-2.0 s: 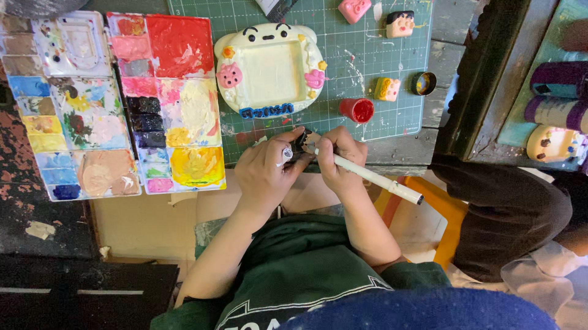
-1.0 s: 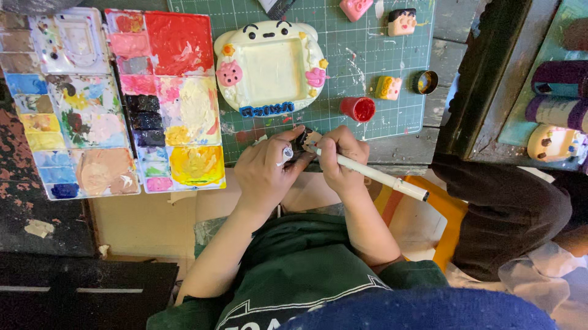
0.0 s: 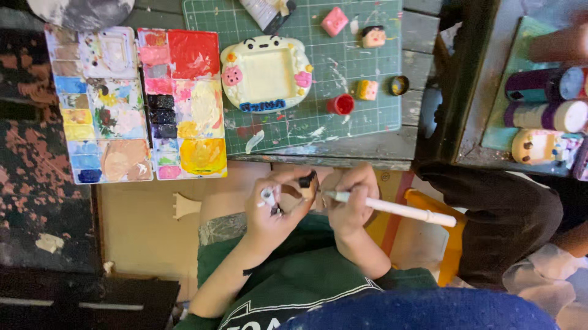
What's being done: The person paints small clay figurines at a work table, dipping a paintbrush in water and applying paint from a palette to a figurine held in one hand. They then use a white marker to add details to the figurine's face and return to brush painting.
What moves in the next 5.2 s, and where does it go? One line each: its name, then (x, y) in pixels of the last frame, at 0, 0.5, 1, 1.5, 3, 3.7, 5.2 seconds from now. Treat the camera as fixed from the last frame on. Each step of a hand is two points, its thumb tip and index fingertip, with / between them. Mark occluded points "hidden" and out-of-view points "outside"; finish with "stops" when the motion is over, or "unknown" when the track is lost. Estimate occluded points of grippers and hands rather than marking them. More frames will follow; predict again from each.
black-haired clay head figurine: (308, 183) (311, 208) (312, 213) (313, 217) (314, 218) stops
white marker: (390, 207) (402, 252) (405, 256) (406, 261) (409, 264) (408, 265) (408, 269)
white marker cap: (267, 196) (255, 219) (258, 227) (259, 232) (259, 233) (257, 235) (257, 238)
left hand: (310, 197)/(283, 186) (314, 221)/(280, 213) (317, 224)/(283, 217) (316, 230)/(284, 224) (318, 233)/(285, 224) (319, 234)/(283, 228) (317, 235)/(282, 230)
right hand: (363, 191)/(345, 187) (357, 220)/(343, 221) (364, 223)/(347, 221) (365, 229)/(347, 226) (365, 235)/(347, 234) stops

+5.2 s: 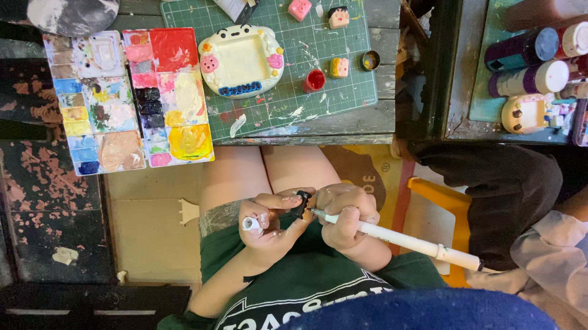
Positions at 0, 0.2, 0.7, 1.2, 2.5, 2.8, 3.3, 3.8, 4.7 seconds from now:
right hand: (349, 206)/(335, 209) (347, 207)/(334, 209) (364, 206)/(345, 206) (352, 206)/(338, 206) (353, 199)/(339, 203) (351, 200)/(339, 205) (349, 200)/(337, 203) (362, 200)/(345, 202) (345, 204)/(334, 206)

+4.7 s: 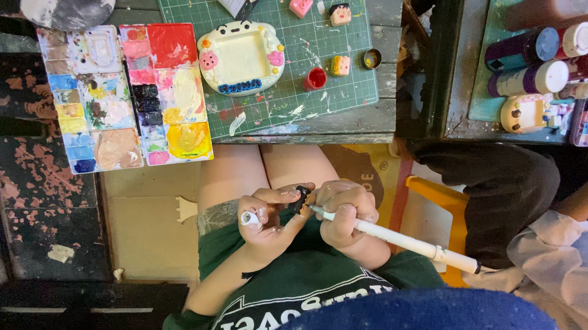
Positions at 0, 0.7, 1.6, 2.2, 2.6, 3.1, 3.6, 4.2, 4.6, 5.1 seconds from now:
black-haired clay head figurine: (301, 201) (301, 200) (302, 200) (303, 200) (302, 199) (301, 196) (279, 177) (276, 161) (276, 161) (295, 181)
white marker: (393, 237) (390, 238) (392, 238) (393, 237) (393, 237) (399, 217) (396, 197) (369, 178) (371, 168) (379, 200)
white marker cap: (249, 218) (248, 219) (249, 219) (250, 218) (249, 217) (249, 211) (236, 193) (237, 183) (236, 179) (253, 200)
left hand: (307, 212)/(272, 209) (307, 213)/(272, 208) (307, 214)/(272, 209) (307, 214)/(273, 207) (308, 213)/(273, 207) (309, 207)/(273, 197) (288, 188)/(255, 187) (278, 174)/(251, 177) (281, 171)/(252, 172) (295, 192)/(266, 191)
right hand: (345, 203)/(334, 205) (341, 205)/(332, 207) (340, 206)/(331, 210) (339, 206)/(331, 210) (338, 206)/(329, 210) (378, 197)/(357, 194) (372, 162)/(366, 168) (326, 141)/(336, 140) (331, 142)/(331, 145) (334, 178)/(329, 182)

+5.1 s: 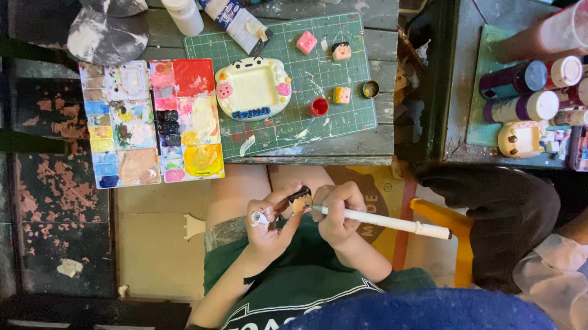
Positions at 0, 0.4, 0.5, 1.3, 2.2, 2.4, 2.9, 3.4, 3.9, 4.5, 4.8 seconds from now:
black-haired clay head figurine: (300, 201) (305, 210) (305, 210) (306, 212) stops
white marker: (380, 221) (387, 235) (386, 235) (388, 235) (389, 237) stops
white marker cap: (259, 218) (261, 227) (261, 228) stops
left hand: (300, 212)/(272, 210) (306, 220)/(277, 218) stops
right hand: (337, 198)/(332, 202) (340, 210)/(336, 213) (339, 210)/(335, 213) stops

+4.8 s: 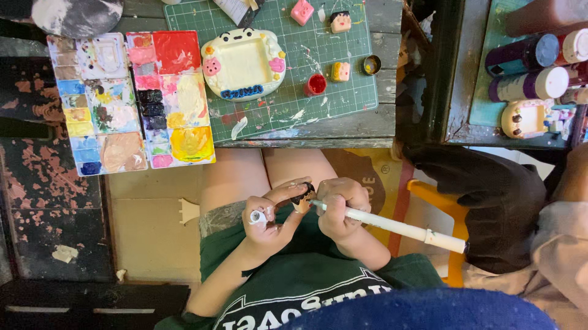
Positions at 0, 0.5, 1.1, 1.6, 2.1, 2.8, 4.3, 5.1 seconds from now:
black-haired clay head figurine: (303, 199) (303, 199) (302, 198) (303, 201) (272, 151) (263, 117) stops
white marker: (388, 225) (388, 226) (394, 219) (393, 227) (395, 195) (355, 165) (326, 168) outside
white marker cap: (257, 217) (257, 217) (253, 214) (255, 219) (240, 166) (275, 158) hidden hidden
left hand: (303, 207)/(273, 206) (303, 208)/(271, 207) (300, 208)/(272, 205) (304, 211)/(272, 208) (278, 157)/(273, 140) (275, 163)/(273, 156) (293, 158)/(304, 185) (274, 142)/(262, 125)
right hand: (333, 193)/(330, 196) (333, 195)/(330, 199) (355, 198)/(343, 198) (341, 199)/(334, 201) (349, 156)/(349, 159) (328, 146)/(324, 157) (406, 118)/(388, 150) outside

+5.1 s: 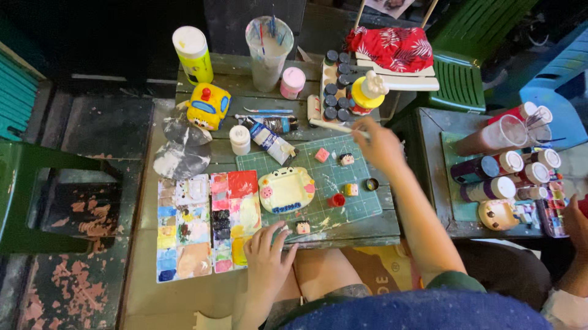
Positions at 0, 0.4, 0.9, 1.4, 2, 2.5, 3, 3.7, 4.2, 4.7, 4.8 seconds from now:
black-haired clay head figurine: (302, 227) (302, 227) (302, 227) (305, 231) (292, 232) (289, 231) (223, 271) (142, 309) (154, 300) (187, 289) (203, 291)
white marker: (338, 127) (299, 122) stops
thin red paintbrush: (262, 35) (262, 35) (269, 28) (276, 21) (288, 21) (293, 33) (265, 115) (231, 220) (226, 218) (285, 212) (292, 226)
left hand: (296, 245)/(287, 231) (305, 251)/(294, 235) (311, 251)/(298, 229) (311, 248)/(299, 229) (300, 242)/(283, 225) (299, 239)/(284, 217) (252, 262)/(225, 256) (187, 289)/(156, 293) (195, 285)/(170, 284) (227, 273)/(205, 262) (243, 273)/(218, 265)
right hand: (356, 136)/(358, 129) (322, 137)/(323, 124) (262, 50)/(271, 44) (290, 11)/(302, 4) (286, 25)/(290, 21) (286, 32)/(297, 33) (279, 154)/(279, 160) (224, 223)/(225, 221) (220, 219)/(224, 217) (270, 211)/(274, 212) (288, 218)/(290, 221)

